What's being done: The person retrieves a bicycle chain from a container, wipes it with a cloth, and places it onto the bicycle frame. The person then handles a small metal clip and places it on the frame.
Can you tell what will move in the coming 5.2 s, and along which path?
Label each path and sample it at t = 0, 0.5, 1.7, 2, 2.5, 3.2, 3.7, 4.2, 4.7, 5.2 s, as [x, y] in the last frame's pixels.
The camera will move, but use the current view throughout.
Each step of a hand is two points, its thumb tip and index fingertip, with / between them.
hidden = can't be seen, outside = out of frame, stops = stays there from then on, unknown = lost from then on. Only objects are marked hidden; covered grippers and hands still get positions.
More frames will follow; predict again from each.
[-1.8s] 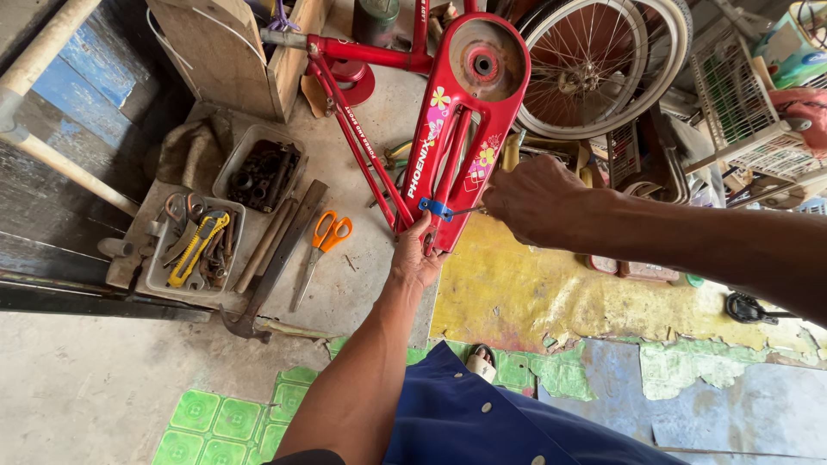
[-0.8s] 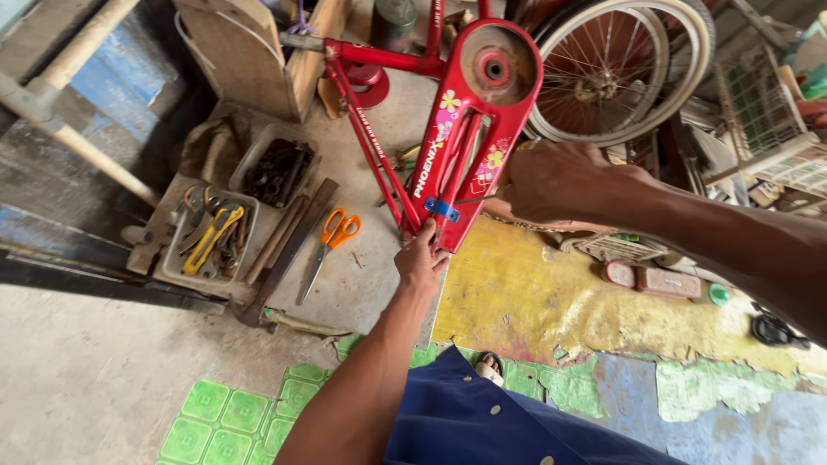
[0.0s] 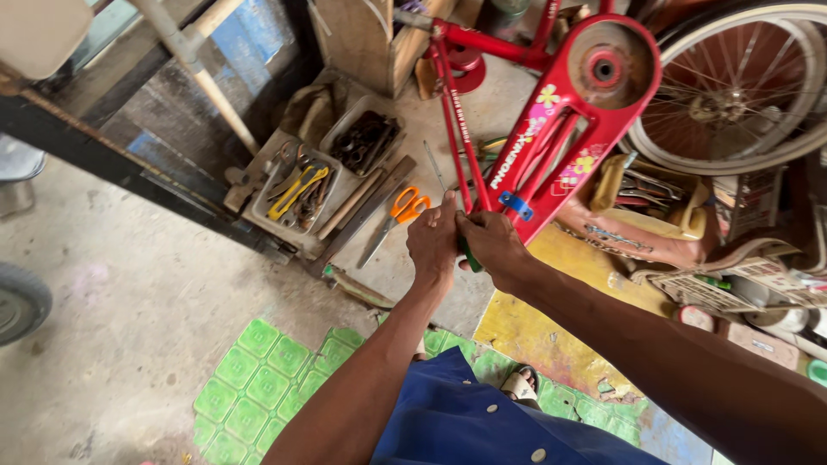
green-handled screwdriver: [452, 213] [433, 201] [433, 194] [429, 192] [424, 181] [424, 193] stops
bicycle chain: [362, 139] [362, 139] [362, 139] [362, 139] [365, 129] [355, 118] [341, 117] [349, 78] [359, 43] [345, 42]
left hand: [449, 197]/[455, 225] [407, 193]/[413, 205] [358, 139]/[351, 129] [360, 142]/[352, 140] [358, 137]/[350, 127] [348, 92]/[344, 90] [345, 68]/[336, 70] [349, 29]/[343, 30] [335, 42]/[328, 22] [336, 111]/[349, 111]
right hand: [457, 211]/[456, 237] [430, 207]/[429, 227] [423, 211]/[437, 206] [423, 221]/[438, 205] [412, 204]/[414, 187] [402, 171]/[406, 162] [397, 143]/[394, 125] [368, 109]/[372, 85] [371, 62]/[369, 54] outside/[351, 0]

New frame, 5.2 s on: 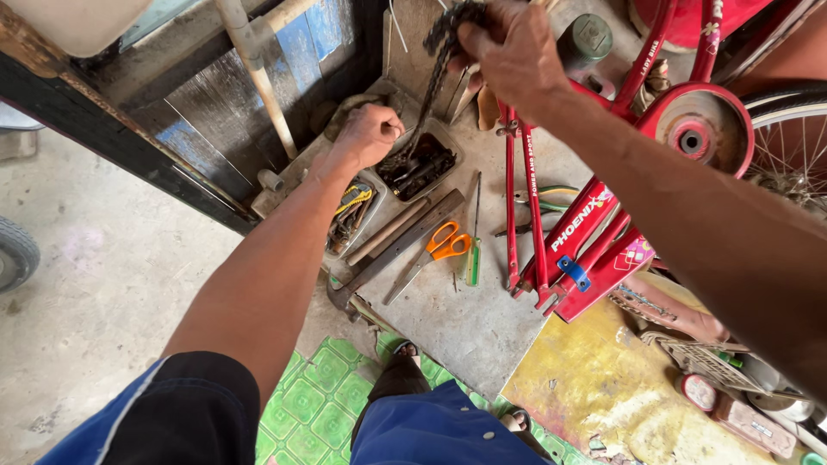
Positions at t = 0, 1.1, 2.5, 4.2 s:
bicycle chain: [435, 71] [454, 61] [445, 63] [491, 20]
left hand: [395, 133]/[407, 133] [438, 109]/[434, 102] outside outside
right hand: [465, 30]/[454, 27] outside [466, 43]/[452, 35] outside

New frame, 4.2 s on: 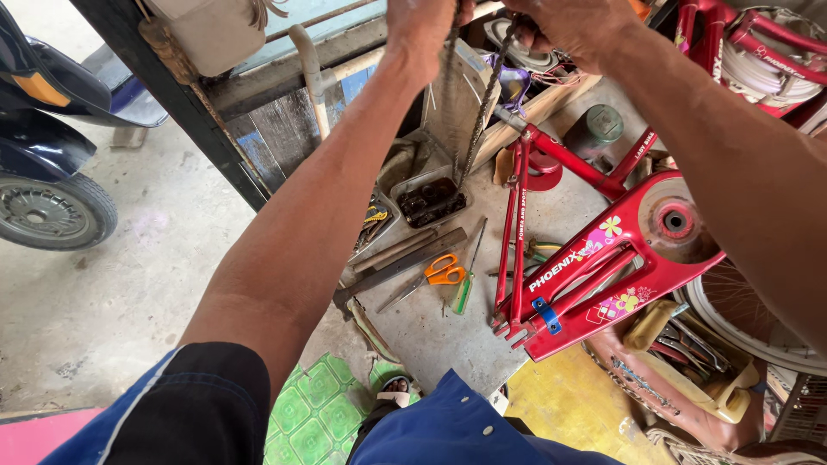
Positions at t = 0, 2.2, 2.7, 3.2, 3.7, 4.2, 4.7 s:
bicycle chain: [481, 90] [501, 79] [625, 120] outside outside outside outside
left hand: outside/[467, 3] outside outside/[763, 3] outside outside outside outside

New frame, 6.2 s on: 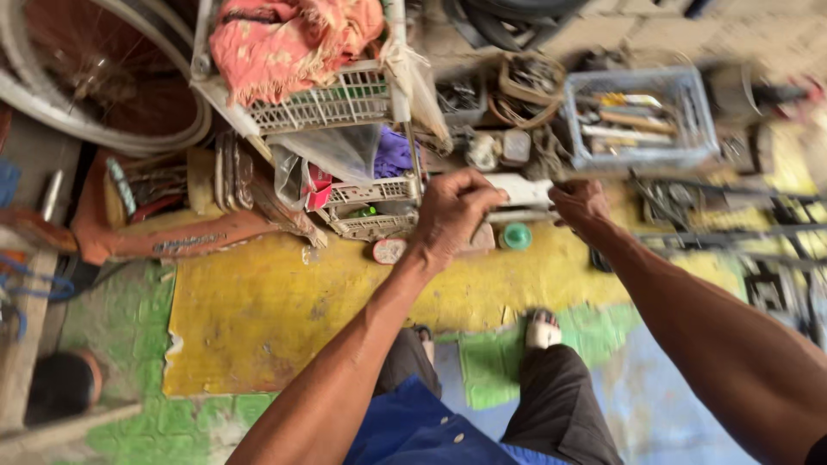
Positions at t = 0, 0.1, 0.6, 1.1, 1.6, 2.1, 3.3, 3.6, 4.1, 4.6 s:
bicycle chain: [481, 222] [496, 215] [488, 235] hidden hidden hidden outside outside outside outside
dirty olive-brown cloth: [548, 158] [548, 158] [548, 158] [544, 150] [550, 159] [565, 111] [230, 283] [145, 276] [57, 261] outside
left hand: [500, 195]/[495, 203] [513, 193]/[505, 201] [517, 190]/[516, 193] [512, 203]/[508, 204] [502, 205]/[499, 208] [517, 170]/[513, 178] outside outside outside outside
right hand: [548, 189]/[549, 189] [548, 185]/[551, 185] [536, 175]/[541, 177] [529, 184]/[531, 189] [550, 165]/[547, 171] [598, 78]/[582, 89] [8, 433]/[35, 408] outside outside outside

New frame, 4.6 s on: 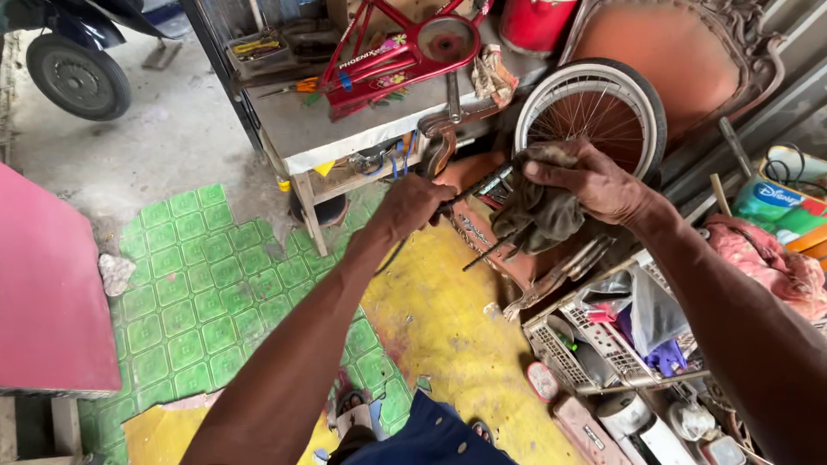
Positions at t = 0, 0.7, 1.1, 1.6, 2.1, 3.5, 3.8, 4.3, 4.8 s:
bicycle chain: [459, 198] [454, 197] [437, 139] [360, 87] [309, 139] [341, 3] [345, 45] [349, 37] [368, 9]
dirty olive-brown cloth: [540, 204] [507, 199] [487, 180] [416, 148] [339, 97] [394, 5] outside outside [389, 2]
left hand: [448, 199]/[454, 202] [483, 150]/[477, 161] [446, 114]/[450, 118] [345, 63]/[345, 75] [352, 87]/[339, 124] outside [351, 4]/[347, 17] [377, 2]/[373, 8] outside
right hand: [530, 171]/[519, 177] [491, 176]/[479, 180] [479, 165]/[474, 171] [425, 143]/[419, 131] [367, 93]/[366, 87] [420, 29]/[423, 46] [412, 1]/[413, 20] outside/[385, 13] [415, 50]/[418, 61]

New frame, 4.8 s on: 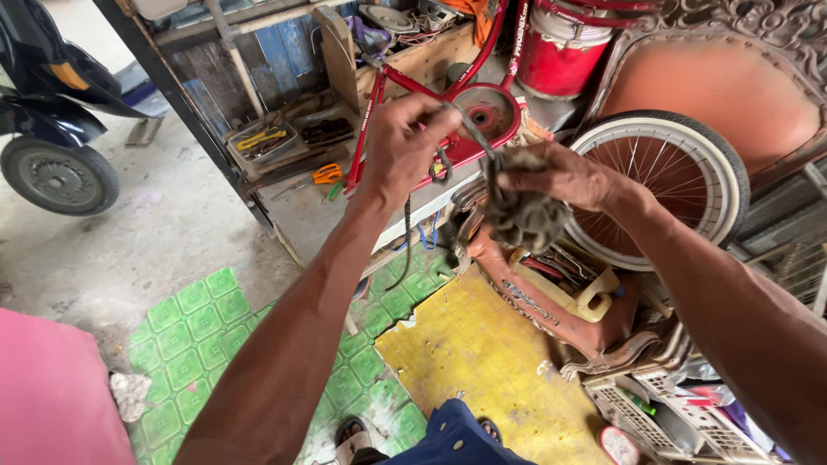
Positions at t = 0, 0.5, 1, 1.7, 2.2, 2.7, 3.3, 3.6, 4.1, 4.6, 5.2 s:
bicycle chain: [443, 155] [374, 90] [409, 207] [447, 282] [431, 206] [433, 203] [436, 236] [424, 269] [434, 287] [459, 283] [451, 166]
dirty olive-brown cloth: [525, 203] [538, 221] [432, 193] [467, 239] [477, 242] [477, 242] [473, 229] [447, 233] [462, 225] [476, 242] [489, 213]
left hand: [442, 105]/[441, 110] [358, 45]/[356, 63] [389, 113]/[392, 114] [432, 169]/[434, 176] [391, 154]/[391, 167] [394, 143]/[394, 163] [435, 147]/[443, 154] [425, 147]/[425, 161] [433, 170]/[454, 183] [454, 202]/[450, 221] [456, 168]/[442, 180]
right hand: [505, 193]/[501, 195] [544, 178]/[527, 194] [437, 150]/[430, 160] [455, 183]/[454, 205] [455, 232]/[447, 213] [453, 208]/[450, 223] [478, 175]/[461, 190] [450, 173]/[434, 188] [454, 155]/[454, 187] [453, 170]/[456, 180] [462, 155]/[455, 169]

